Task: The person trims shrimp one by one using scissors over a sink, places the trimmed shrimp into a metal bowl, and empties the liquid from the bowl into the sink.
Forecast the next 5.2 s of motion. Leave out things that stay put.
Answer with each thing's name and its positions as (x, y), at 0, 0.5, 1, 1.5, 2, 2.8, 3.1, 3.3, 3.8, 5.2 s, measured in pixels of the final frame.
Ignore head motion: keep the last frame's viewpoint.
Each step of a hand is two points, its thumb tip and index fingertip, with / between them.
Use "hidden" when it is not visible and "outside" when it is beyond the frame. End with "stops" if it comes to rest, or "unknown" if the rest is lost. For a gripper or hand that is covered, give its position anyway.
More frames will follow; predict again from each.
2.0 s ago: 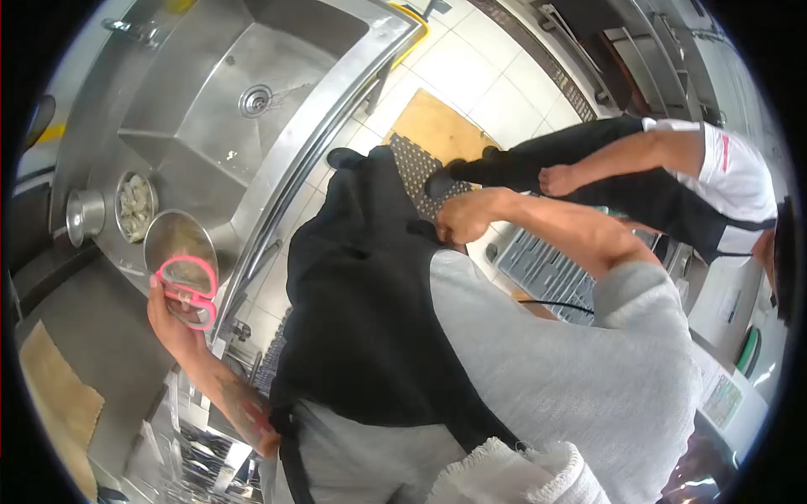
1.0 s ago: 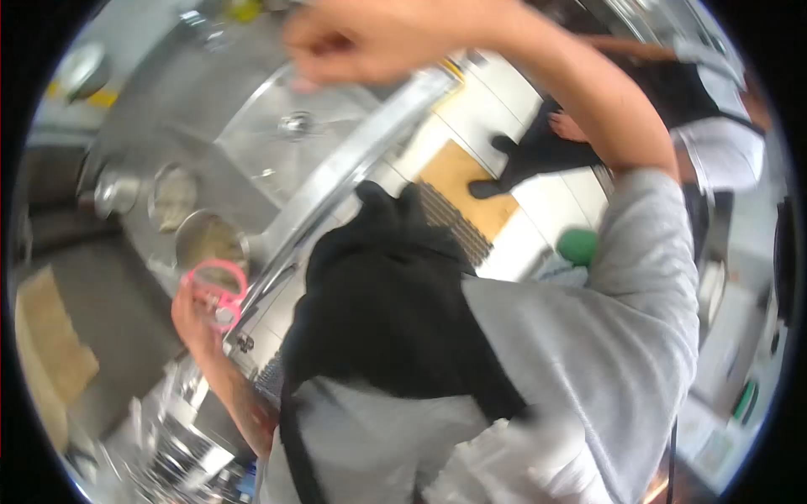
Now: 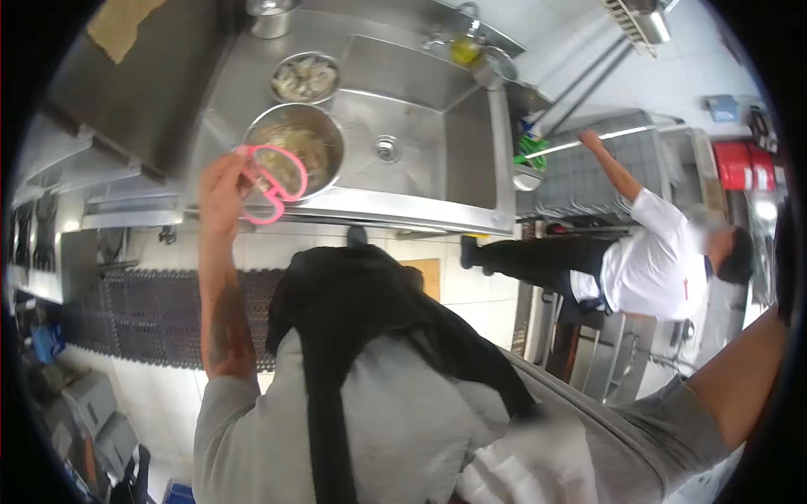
pink-handled scissors: (261, 175) (247, 203) (298, 159) (384, 119) (424, 160) (430, 151) (372, 115) (369, 96) (531, 246) (312, 180)
raw shrimp: hidden hidden hidden hidden hidden (280, 107) (305, 123) (312, 124) (294, 139) (238, 144)
left hand: (242, 148)/(252, 170) (221, 181)/(232, 203) (296, 147)/(303, 164) (415, 124)/(406, 132) (325, 164)/(327, 159) (294, 107)/(286, 97) (305, 107)/(301, 104) (314, 109)/(308, 111) (288, 125)/(277, 127) (250, 140)/(258, 117)

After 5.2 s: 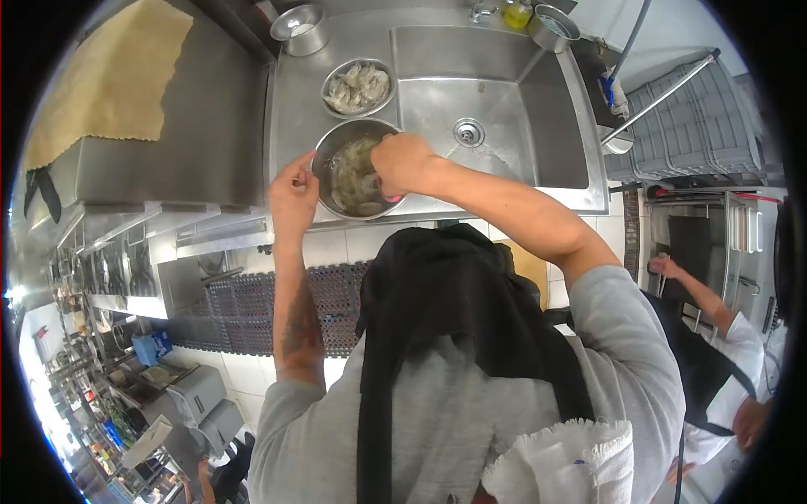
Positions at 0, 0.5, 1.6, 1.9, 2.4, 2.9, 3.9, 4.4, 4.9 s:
tan cloth: (111, 78) (111, 78) (88, 78) hidden hidden (98, 91) stops
left hand: (311, 175)/(312, 151) (311, 43)/outside (93, 66)/(79, 73) unknown
right hand: (389, 186)/(395, 170) (509, 110)/(521, 92) (609, 166)/(594, 149) (218, 21)/(216, 17) unknown

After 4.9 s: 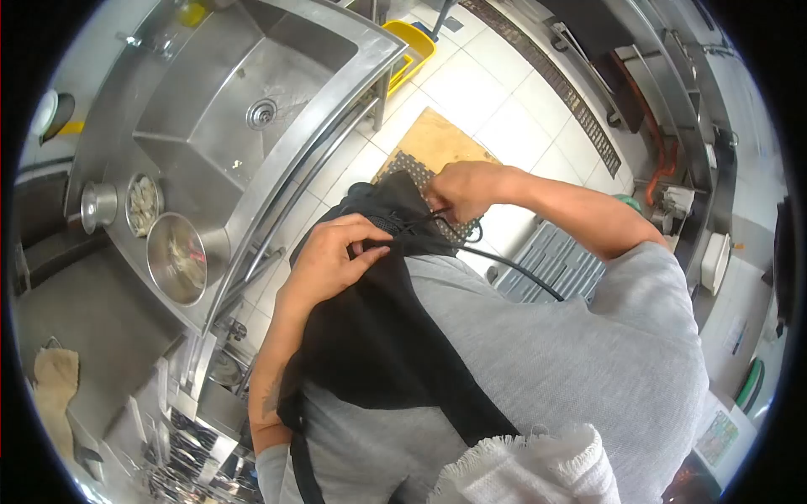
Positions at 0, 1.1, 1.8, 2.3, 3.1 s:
left hand: (380, 253)/(386, 235) (405, 236)/(420, 211) (431, 241)/(432, 233) (357, 224)/(364, 205) (126, 414)/(105, 404)
right hand: (449, 215)/(442, 206) (461, 206)/(448, 205) (512, 310)/(513, 301) (484, 280)/(469, 259) unknown

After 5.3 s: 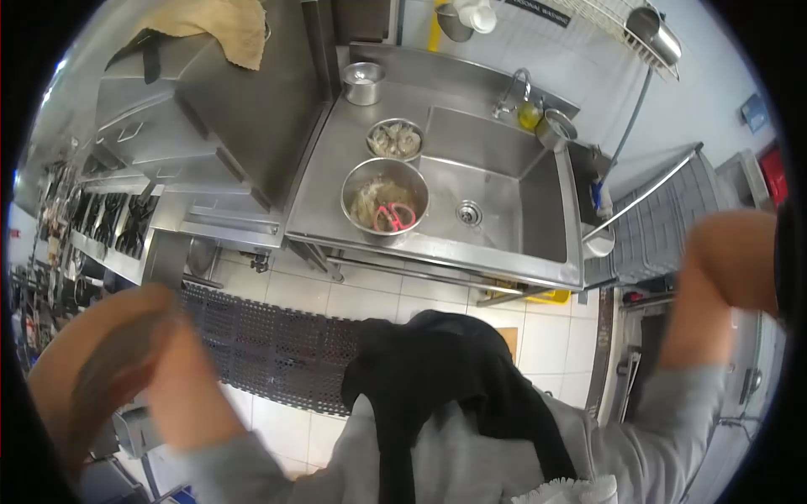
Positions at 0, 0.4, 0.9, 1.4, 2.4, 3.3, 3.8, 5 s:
pink-handled scissors: (392, 215) (403, 219) (371, 204) (459, 183) (537, 188) (507, 227) (508, 226) (535, 233)
raw shrimp: hidden hidden hidden hidden (374, 178) (496, 192) (496, 198) hidden

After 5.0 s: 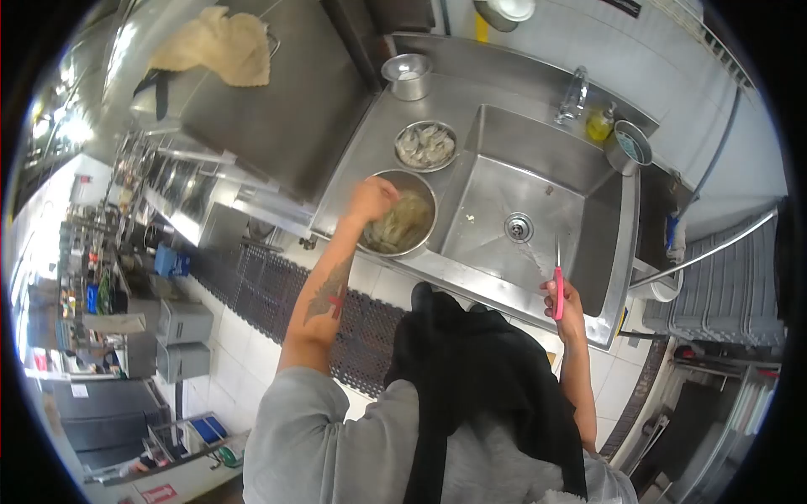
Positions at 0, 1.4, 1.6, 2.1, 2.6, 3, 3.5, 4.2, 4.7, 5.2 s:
pink-handled scissors: (559, 280) (538, 342) (559, 392) (577, 276) (542, 271) (544, 274) (560, 278) (539, 298) (539, 286) (547, 277)
raw shrimp: hidden (392, 224) (394, 225) (407, 186) (518, 217) (529, 236) (518, 239) hidden hidden hidden
left hand: (391, 193)/(394, 191) (396, 222)/(389, 217) (393, 222)/(386, 217) (407, 188)/(400, 189) (525, 214)/(520, 215) (530, 240)/(525, 231) (515, 236)/(511, 227) (391, 139)/(383, 137) (392, 203)/(389, 201) (500, 185)/(494, 177)
right hand: (546, 281)/(544, 288) (543, 360)/(543, 354) (555, 402)/(552, 398) (563, 300)/(569, 282) (529, 283)/(531, 284) (530, 284)/(539, 288) (549, 283)/(553, 292) (528, 299)/(532, 308) (526, 291)/(532, 294) (534, 293)/(532, 286)

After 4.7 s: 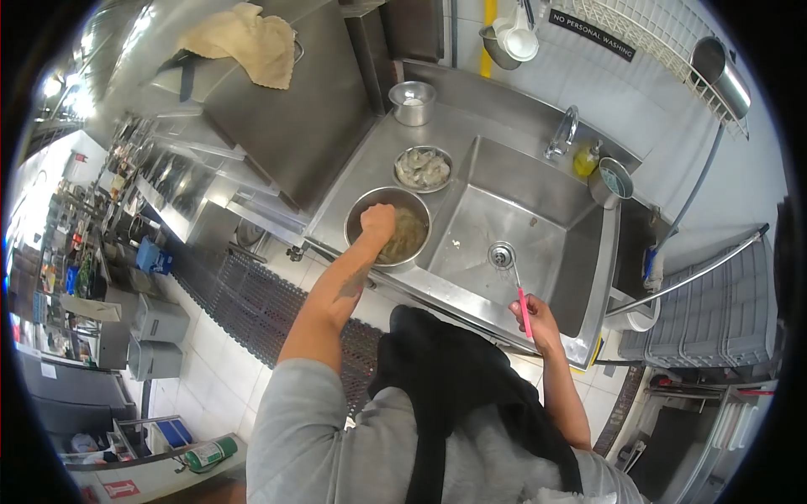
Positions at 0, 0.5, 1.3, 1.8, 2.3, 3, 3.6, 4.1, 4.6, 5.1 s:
pink-handled scissors: (522, 301) (531, 290) (538, 293) (542, 299) (538, 309) (530, 304) (534, 290) (542, 296) (537, 298) (529, 300)
raw shrimp: hidden (497, 197) (530, 251) (482, 205) hidden hidden hidden hidden hidden hidden
raw shrimp: hidden hidden hidden hidden hidden hidden (524, 231) (528, 256) (511, 249) (511, 249)
left hand: (388, 218)/(385, 216) (493, 205)/(487, 199) (521, 252)/(526, 243) (477, 204)/(476, 195) (401, 162)/(390, 161) (383, 247)/(379, 239) (520, 230)/(518, 227) (528, 254)/(527, 252) (512, 253)/(505, 242) (509, 256)/(504, 245)
right hand: (510, 305)/(515, 309) (519, 303)/(517, 299) (533, 289)/(522, 300) (552, 284)/(535, 295) (547, 296)/(531, 308) (541, 293)/(525, 306) (527, 295)/(520, 305) (541, 296)/(524, 307) (523, 309)/(535, 313) (521, 306)/(526, 316)

